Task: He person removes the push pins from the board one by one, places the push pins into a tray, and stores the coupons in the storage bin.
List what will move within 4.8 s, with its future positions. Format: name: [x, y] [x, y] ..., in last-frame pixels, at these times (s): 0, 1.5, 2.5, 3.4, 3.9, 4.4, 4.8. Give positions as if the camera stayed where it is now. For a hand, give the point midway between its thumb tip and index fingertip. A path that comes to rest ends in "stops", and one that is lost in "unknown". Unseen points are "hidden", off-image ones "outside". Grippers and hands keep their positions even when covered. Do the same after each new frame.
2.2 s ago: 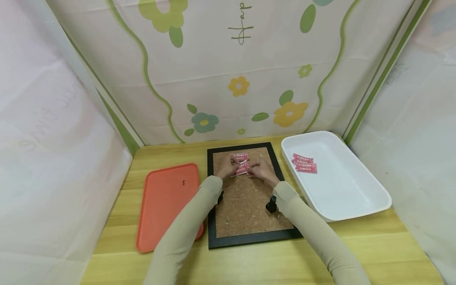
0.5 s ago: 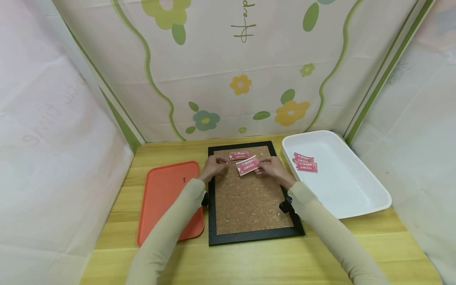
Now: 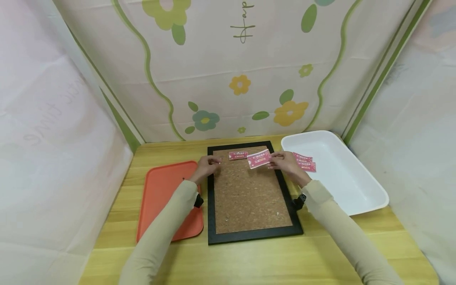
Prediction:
pink coupon: [259, 159] [306, 161] [309, 170] stops
small push pin: [220, 163] [195, 171] [181, 177] [178, 180] hidden hidden hidden
left hand: [220, 165] [194, 171] [180, 178] [177, 182] [177, 182] [179, 172] [189, 165]
right hand: [271, 158] [320, 161] [324, 171] [324, 175] [328, 171] [320, 160] [307, 156]

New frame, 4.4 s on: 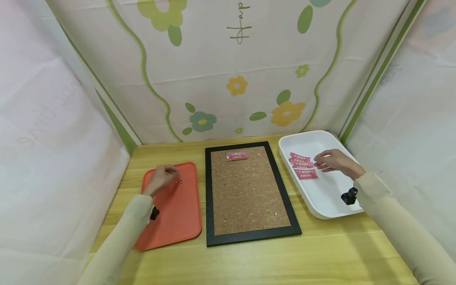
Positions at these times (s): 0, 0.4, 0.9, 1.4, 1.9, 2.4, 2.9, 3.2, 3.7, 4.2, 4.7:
left hand: [177, 173] [186, 167] [199, 162] [210, 159] [220, 157] [227, 156] [231, 155] [233, 154] stops
right hand: [318, 160] [304, 156] [288, 151] [275, 151] [265, 154] [257, 157] [252, 156] [249, 157] [247, 155] stops

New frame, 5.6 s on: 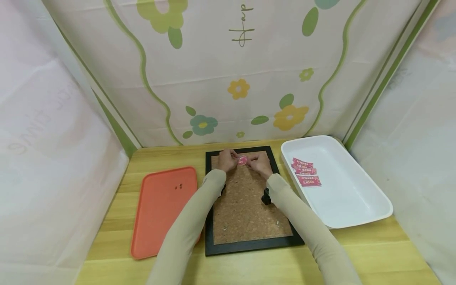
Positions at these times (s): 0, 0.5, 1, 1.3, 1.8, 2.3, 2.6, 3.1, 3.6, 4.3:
pink coupon: [241, 160] [242, 160] [240, 160] [240, 159] [241, 159] [247, 158] [255, 156] [272, 155] [288, 157] [306, 165]
small push pin: hidden hidden hidden hidden hidden [230, 159] [226, 161] [219, 163] [214, 164] [201, 167]
left hand: [238, 159] [239, 160] [237, 159] [235, 158] [232, 160] [229, 161] [225, 163] [219, 164] [213, 164] [200, 168]
right hand: [248, 162] [247, 162] [248, 161] [248, 161] [251, 160] [259, 159] [266, 157] [286, 156] [302, 159] [322, 168]

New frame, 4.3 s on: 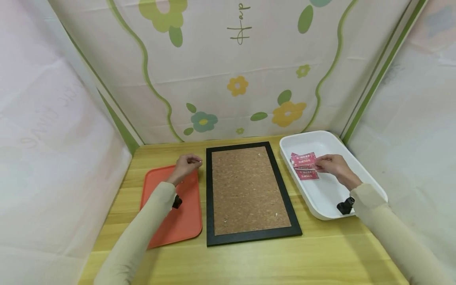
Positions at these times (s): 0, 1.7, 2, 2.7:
pink coupon: [304, 160] [312, 181] stops
small push pin: [202, 162] hidden hidden [178, 189]
left hand: [201, 163] [180, 187] stops
right hand: [319, 162] [326, 184] unknown

